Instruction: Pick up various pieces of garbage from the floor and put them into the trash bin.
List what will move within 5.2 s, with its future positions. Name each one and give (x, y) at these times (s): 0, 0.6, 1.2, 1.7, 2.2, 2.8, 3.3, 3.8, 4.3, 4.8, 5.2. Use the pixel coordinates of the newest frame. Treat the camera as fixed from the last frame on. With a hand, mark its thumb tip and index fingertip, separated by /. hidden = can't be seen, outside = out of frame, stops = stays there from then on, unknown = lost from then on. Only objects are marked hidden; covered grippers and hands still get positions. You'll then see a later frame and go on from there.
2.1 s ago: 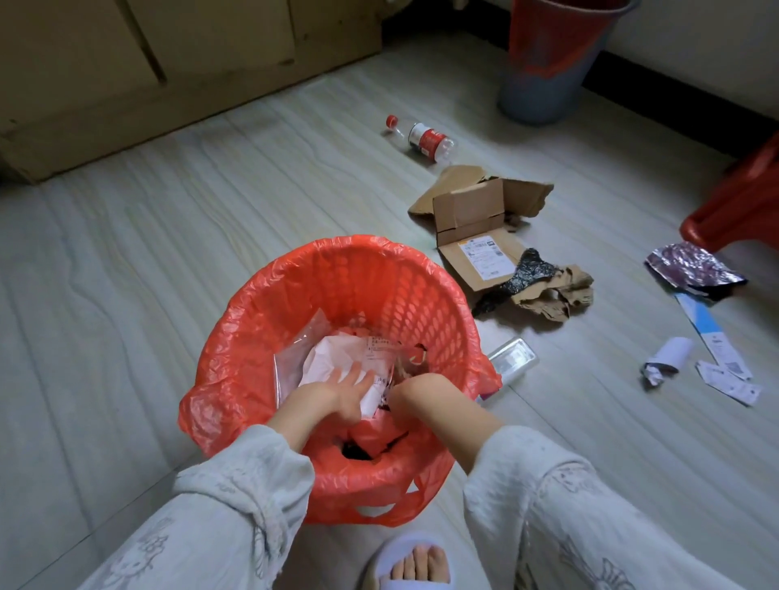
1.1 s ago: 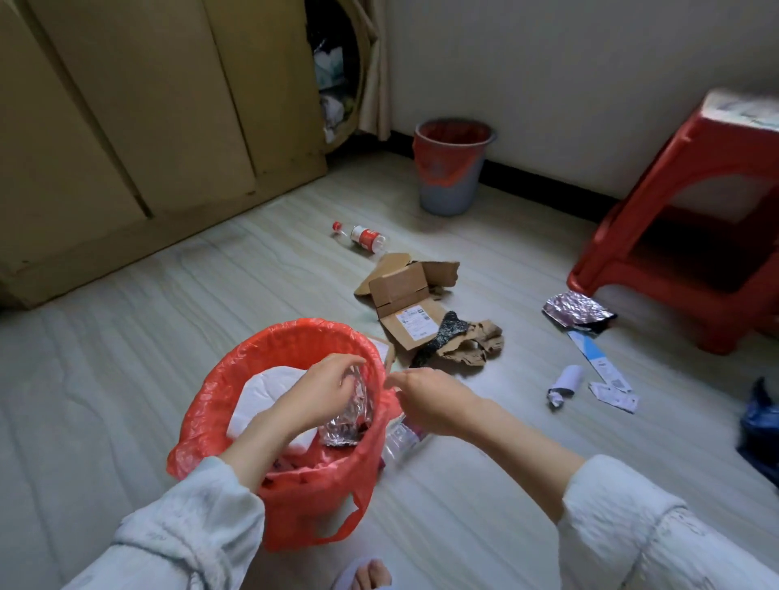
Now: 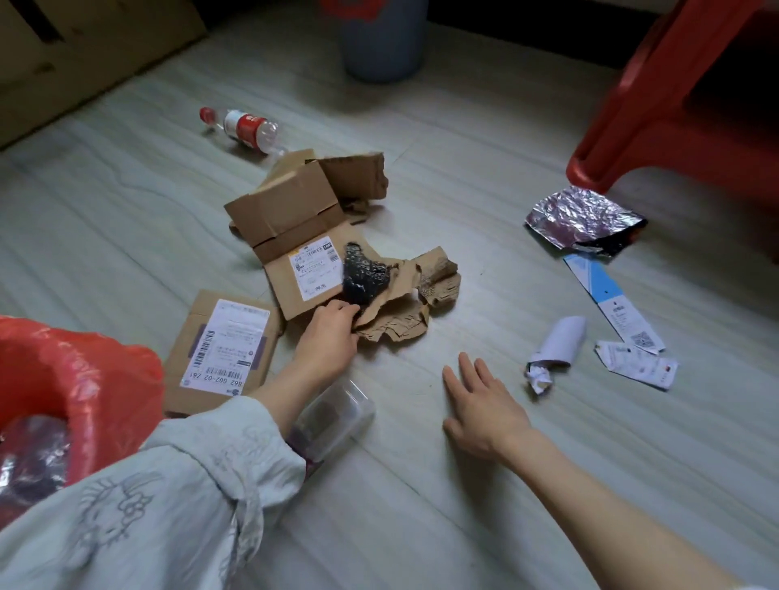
black plastic scrap: (363, 277) (363, 336) (390, 352) (373, 343) outside (61, 490) (62, 486) hidden hidden hidden hidden
curled white paper: (556, 349) (556, 349) (546, 350) (490, 362) outside (37, 445) hidden hidden hidden hidden hidden
blue and white paper tags: (623, 319) (623, 319) (623, 319) (623, 319) (623, 319) (623, 319) (623, 319) (623, 319) (623, 319) (623, 319) (638, 328)
left hand: (355, 329)/(356, 297) (356, 328)/(359, 323) (394, 349)/(376, 320) (376, 326)/(387, 317) outside outside outside/(16, 552) outside (587, 416)/(596, 359) (530, 333)/(546, 302) (573, 272)/(577, 236)
right hand: (444, 410)/(442, 358) (446, 415)/(444, 361) (523, 370)/(532, 342) (503, 354)/(500, 349) outside (38, 542)/(51, 488) outside/(23, 499) unknown

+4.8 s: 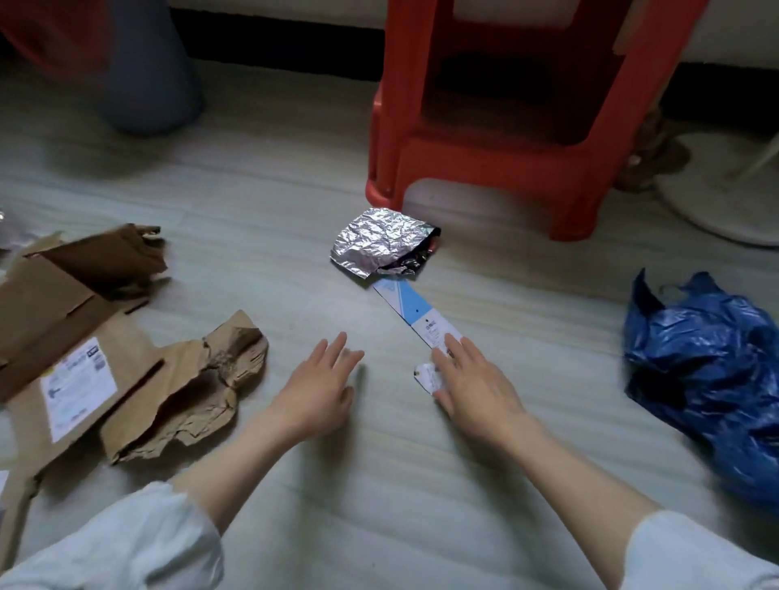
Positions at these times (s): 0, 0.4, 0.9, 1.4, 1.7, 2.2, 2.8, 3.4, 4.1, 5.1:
silver foil wrapper: (383, 243) (384, 243) (384, 307) (351, 433) (287, 541) hidden outside outside outside hidden
blue and white paper tags: (424, 322) (451, 338) (459, 344) (472, 411) (404, 462) hidden outside outside outside hidden
left hand: (347, 382)/(360, 341) (385, 297)/(381, 260) (363, 379)/(378, 334) (324, 500)/(340, 478) outside unknown
right hand: (434, 380)/(433, 341) (471, 444)/(478, 410) (453, 379)/(480, 356) (497, 453)/(500, 486) (459, 585)/(449, 572) unknown

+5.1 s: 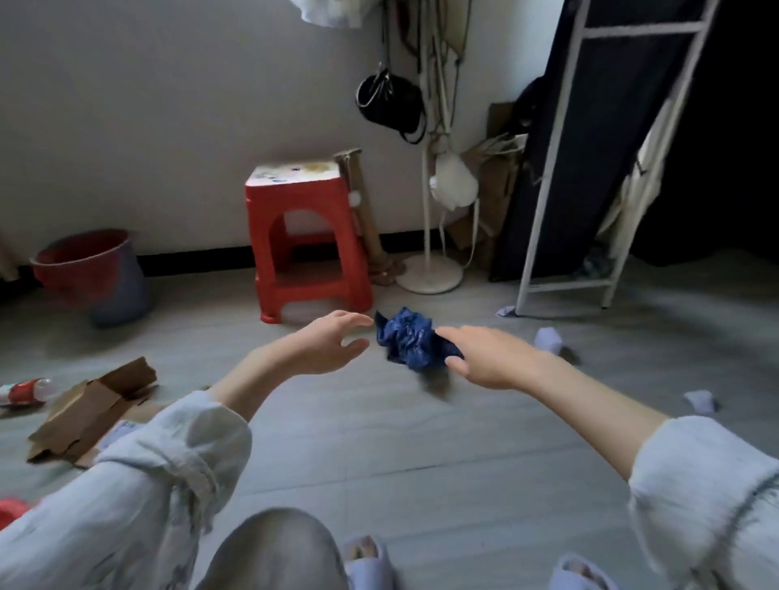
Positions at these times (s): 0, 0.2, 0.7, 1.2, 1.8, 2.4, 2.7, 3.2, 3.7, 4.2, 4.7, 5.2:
crumpled white paper: (503, 368) (503, 368) (503, 368) (503, 368) (507, 372) (492, 382) (490, 380) (502, 342) (517, 327) (511, 356) (494, 391) (407, 341)
small white paper piece: (700, 400) (700, 400) (700, 400) (700, 391) (586, 374) (574, 376) (550, 335) (548, 338) (546, 341) (546, 342) (528, 373) (448, 330)
white foam block: (549, 341) (549, 341) (549, 341) (549, 341) (549, 341) (549, 341) (551, 339) (547, 344) (543, 347) (544, 346) (530, 376) (444, 326)
paper scrap with black print: (508, 311) (508, 311) (508, 311) (508, 311) (508, 311) (508, 311) (508, 311) (508, 311) (506, 311) (500, 333) (474, 364) (382, 318)
left hand: (366, 341)/(373, 319) (432, 340)/(436, 323) (515, 377)/(518, 360) (530, 397)/(531, 358) (525, 400)/(526, 367) (488, 379)/(497, 378) (487, 378)/(495, 380) (504, 336)/(504, 331) (511, 330)/(515, 313) (502, 351)/(504, 350) (477, 381)/(482, 381) (378, 345)/(386, 339)
right hand: (446, 356)/(437, 331) (518, 352)/(511, 333) (603, 388)/(602, 373) (673, 402)/(686, 385) (592, 383)/(590, 373) (581, 381)/(580, 378) (549, 339)/(553, 340) (552, 342)/(557, 330) (549, 346)/(553, 340) (552, 342)/(553, 335) (539, 378)/(536, 373) (467, 348)/(451, 318)

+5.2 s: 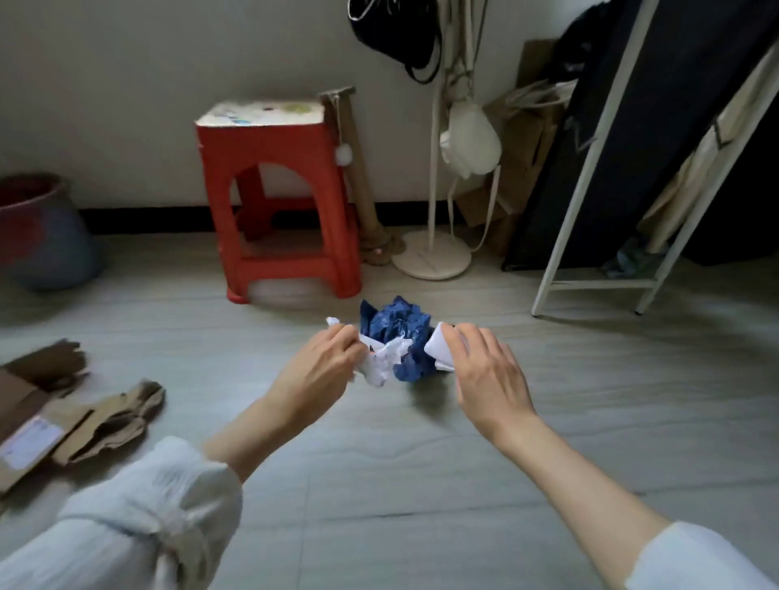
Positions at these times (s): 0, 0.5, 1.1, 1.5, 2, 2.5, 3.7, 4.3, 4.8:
crumpled white paper: (386, 359) outside outside outside hidden hidden hidden hidden hidden
white foam block: (439, 344) (1, 438) outside outside outside outside hidden hidden hidden
paper scrap with black print: (347, 333) (167, 446) outside outside hidden hidden hidden hidden hidden
blue plastic bag: (399, 331) (399, 331) (399, 331) (399, 331) (399, 331) (399, 331) (408, 335) (339, 438) (335, 556)
left hand: (339, 374)/(352, 366) outside outside outside outside outside (312, 409)/(322, 392) (285, 437)/(297, 391) (306, 534)/(315, 488)
right hand: (470, 387)/(450, 338) (38, 507)/outside outside outside outside outside (395, 381)/(400, 336) (346, 424)/(329, 418) (342, 480)/(329, 483)

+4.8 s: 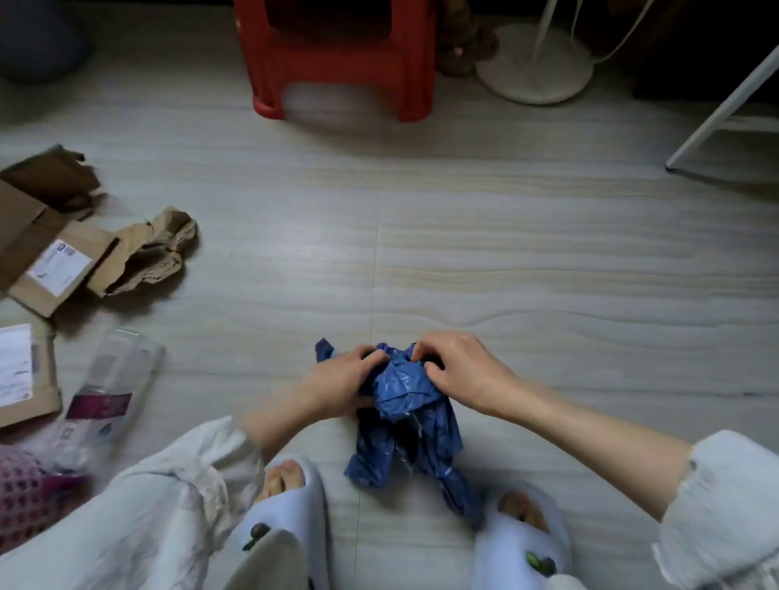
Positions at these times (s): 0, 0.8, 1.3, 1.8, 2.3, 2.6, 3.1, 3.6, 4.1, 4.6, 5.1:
trash bin with red liner: (27, 493) (27, 493) (27, 493) (27, 493) (27, 493) (27, 493) (27, 493) (27, 493) (27, 493) (27, 493) (36, 518)
blue plastic bag: (404, 414) (399, 451) (397, 409) (391, 389) (351, 321) (270, 274) outside outside outside outside outside
left hand: (382, 399)/(388, 354) (361, 452)/(369, 370) (392, 398)/(388, 349) (369, 389)/(388, 350) (358, 318)/(362, 310) (281, 293)/(255, 218) outside outside outside outside outside
right hand: (431, 357)/(413, 356) (406, 422)/(385, 383) (423, 380)/(425, 374) (398, 362)/(401, 351) (371, 324)/(359, 296) (331, 309)/(332, 228) outside outside outside outside outside

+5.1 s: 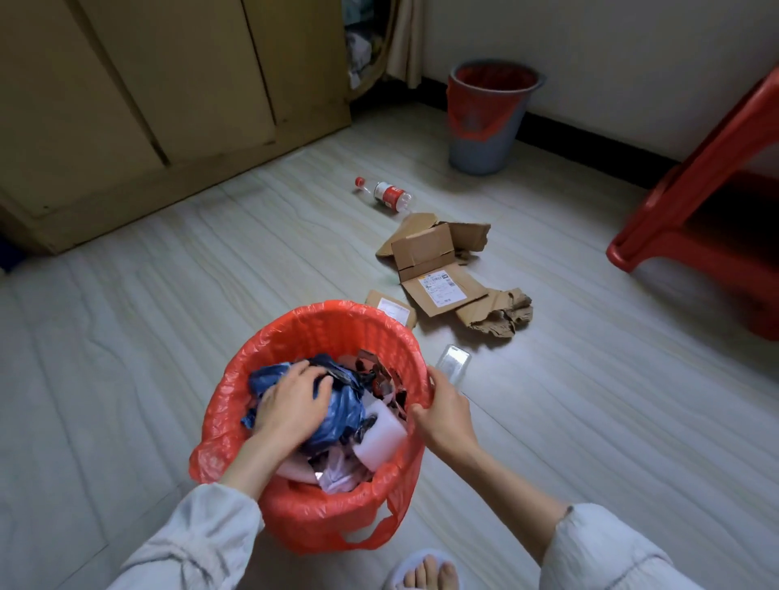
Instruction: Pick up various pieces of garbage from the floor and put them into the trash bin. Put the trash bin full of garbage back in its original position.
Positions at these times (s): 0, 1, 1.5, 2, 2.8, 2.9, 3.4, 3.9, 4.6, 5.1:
trash bin with red liner: (316, 420) (507, 477) (551, 499) (649, 445) hidden hidden hidden hidden hidden hidden
blue plastic bag: (310, 401) (457, 430) stops
left hand: (328, 376)/(322, 364) (445, 401)/(423, 363) (478, 418)/(496, 417) (614, 344)/(652, 333) unknown
right hand: (419, 407)/(415, 369) (632, 452)/(619, 429) (692, 477)/(694, 480) outside unknown

